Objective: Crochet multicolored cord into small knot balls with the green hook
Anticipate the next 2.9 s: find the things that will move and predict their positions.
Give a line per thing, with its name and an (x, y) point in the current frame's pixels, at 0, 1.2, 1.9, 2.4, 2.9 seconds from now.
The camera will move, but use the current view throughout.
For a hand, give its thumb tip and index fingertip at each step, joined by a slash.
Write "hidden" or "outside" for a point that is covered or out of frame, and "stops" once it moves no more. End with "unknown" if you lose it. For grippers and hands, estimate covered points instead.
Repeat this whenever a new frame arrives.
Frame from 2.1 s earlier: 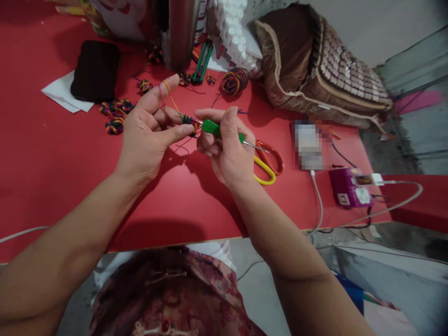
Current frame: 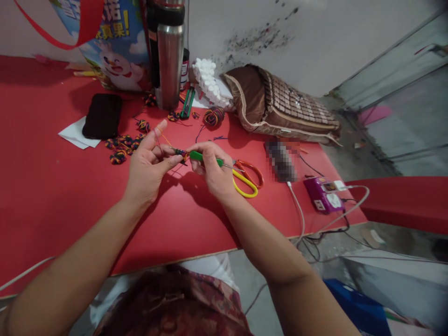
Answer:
left hand: (183, 157)/(168, 124) (188, 155)/(171, 126) (181, 153)/(165, 121) (178, 149)/(163, 121) (175, 145)/(165, 125)
right hand: (208, 146)/(186, 156) (201, 155)/(186, 153) (212, 140)/(187, 153) (220, 134)/(191, 150) (221, 133)/(190, 149)

